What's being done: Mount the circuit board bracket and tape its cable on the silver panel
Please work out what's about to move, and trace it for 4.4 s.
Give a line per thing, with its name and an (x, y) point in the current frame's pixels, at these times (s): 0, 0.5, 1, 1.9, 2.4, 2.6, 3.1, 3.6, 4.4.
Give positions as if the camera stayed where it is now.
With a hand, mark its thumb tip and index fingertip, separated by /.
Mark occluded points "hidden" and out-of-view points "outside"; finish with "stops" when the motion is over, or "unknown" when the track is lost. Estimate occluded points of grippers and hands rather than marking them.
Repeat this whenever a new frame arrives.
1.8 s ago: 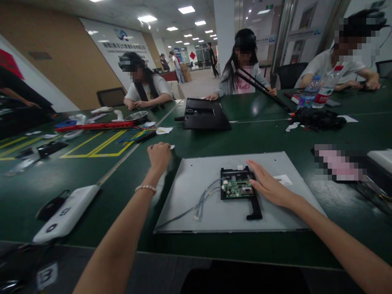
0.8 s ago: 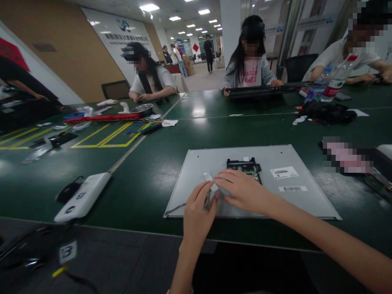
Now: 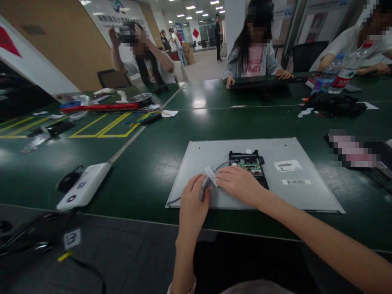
silver metal panel: (249, 175) (249, 175) (249, 175) (237, 174) (238, 175) (240, 175) (237, 174) (239, 167) (237, 169)
long white tape strip: (211, 175) (211, 177) (213, 179) (208, 176) (211, 179) (211, 180) (208, 173) (207, 161) (125, 143)
left hand: (206, 189)/(209, 177) (207, 191)/(217, 181) (214, 182)/(214, 174) (211, 184)/(210, 176) (214, 180)/(214, 174) (214, 180)/(215, 174) (211, 178)/(209, 168) (207, 179)/(203, 165) (179, 161)/(175, 156)
right hand: (221, 186)/(218, 186) (220, 206)/(217, 191) (227, 227)/(220, 196) (323, 202)/(331, 189) (329, 200)/(340, 183) (332, 200)/(346, 182) (331, 198)/(337, 183) (329, 174)/(323, 166) (325, 173)/(314, 166)

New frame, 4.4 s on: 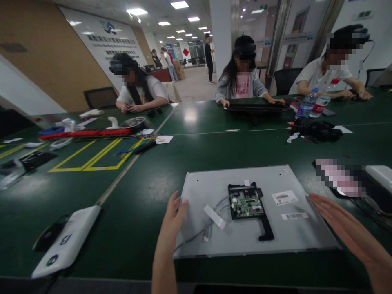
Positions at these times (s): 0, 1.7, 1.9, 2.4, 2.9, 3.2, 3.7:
silver metal panel: (245, 210) (185, 195) (177, 197) (173, 193) (170, 192) (169, 190) (172, 192)
left hand: (184, 201)/(178, 193) (131, 185)/(126, 180) unknown
right hand: (326, 208)/(315, 198) (236, 196)/(232, 185) (227, 200)/(225, 187) (207, 215)/(207, 192) (193, 222)/(198, 196) (192, 221)/(193, 202) (194, 221)/(192, 205)

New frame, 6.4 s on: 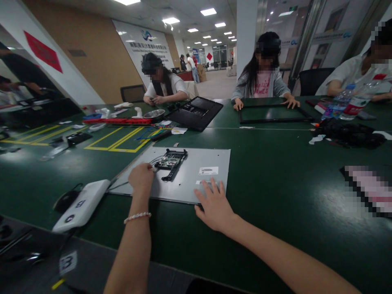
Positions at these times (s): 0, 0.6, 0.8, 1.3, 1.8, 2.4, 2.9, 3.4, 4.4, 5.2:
silver metal panel: (180, 174) (180, 174) (180, 174) (180, 174) (180, 174) (181, 179) (187, 181) (202, 188) (226, 191) (228, 192)
black circuit board bracket with cable: (171, 161) (171, 161) (171, 161) (171, 161) (173, 160) (172, 161) (176, 164) (206, 168) (241, 173) (241, 173)
left hand: (152, 169)/(152, 168) (149, 168)/(150, 167) (142, 156)/(143, 153) (186, 149)/(186, 139) (183, 164)/(180, 154) (185, 151)/(181, 146) (192, 152)/(192, 148) unknown

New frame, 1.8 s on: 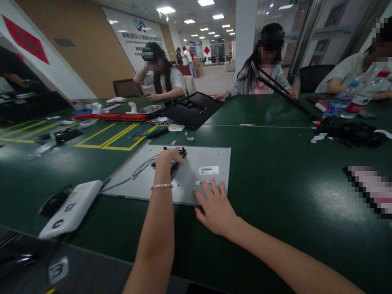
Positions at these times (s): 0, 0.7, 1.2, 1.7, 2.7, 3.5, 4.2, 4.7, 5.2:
silver metal panel: (178, 174) (180, 180) (187, 183) (203, 190) (227, 193) (229, 193) (243, 194) (251, 194) (263, 195)
black circuit board bracket with cable: (171, 161) (172, 163) (175, 166) (201, 169) (243, 173) stops
left hand: (181, 163)/(177, 152) (184, 149)/(179, 145) (192, 151)/(191, 147) unknown

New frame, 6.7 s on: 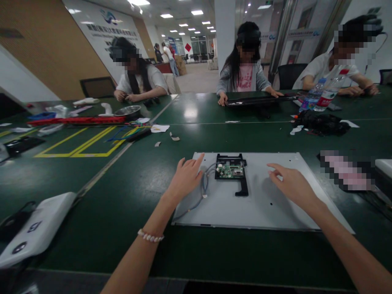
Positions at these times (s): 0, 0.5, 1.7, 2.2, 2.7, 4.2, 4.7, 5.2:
black circuit board bracket with cable: (230, 169) (230, 169) (232, 169) (239, 173) (243, 175) (249, 178) stops
left hand: (201, 171)/(203, 156) (206, 174)/(207, 157) (216, 181)/(217, 157) (218, 184)/(222, 160) (222, 186)/(228, 165) (227, 185)/(231, 168) (218, 180)/(221, 166) (219, 190)/(222, 170)
right hand: (272, 173)/(267, 165) (271, 171)/(276, 150) (256, 180)/(249, 165) (259, 178)/(253, 170) (262, 182)/(256, 177) (265, 186)/(265, 184) (263, 185)/(264, 184) (265, 177)/(262, 159)

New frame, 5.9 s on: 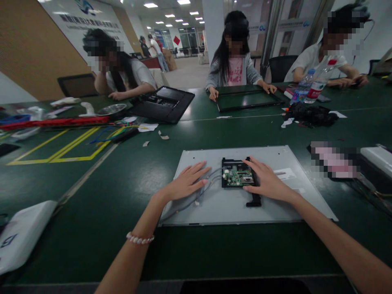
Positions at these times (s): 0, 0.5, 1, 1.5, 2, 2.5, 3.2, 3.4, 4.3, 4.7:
short white tape strip: (146, 144) (146, 144) (146, 144) (146, 144) (146, 144) hidden hidden hidden (190, 138) (256, 161)
right hand: (246, 186)/(244, 162) (246, 187)/(244, 159) (246, 186)/(242, 160) (246, 185)/(242, 160) (247, 180)/(244, 159) (248, 177)/(244, 158) (247, 175)/(243, 158) (246, 176)/(243, 158) (250, 169)/(247, 153) (258, 162)/(255, 151)

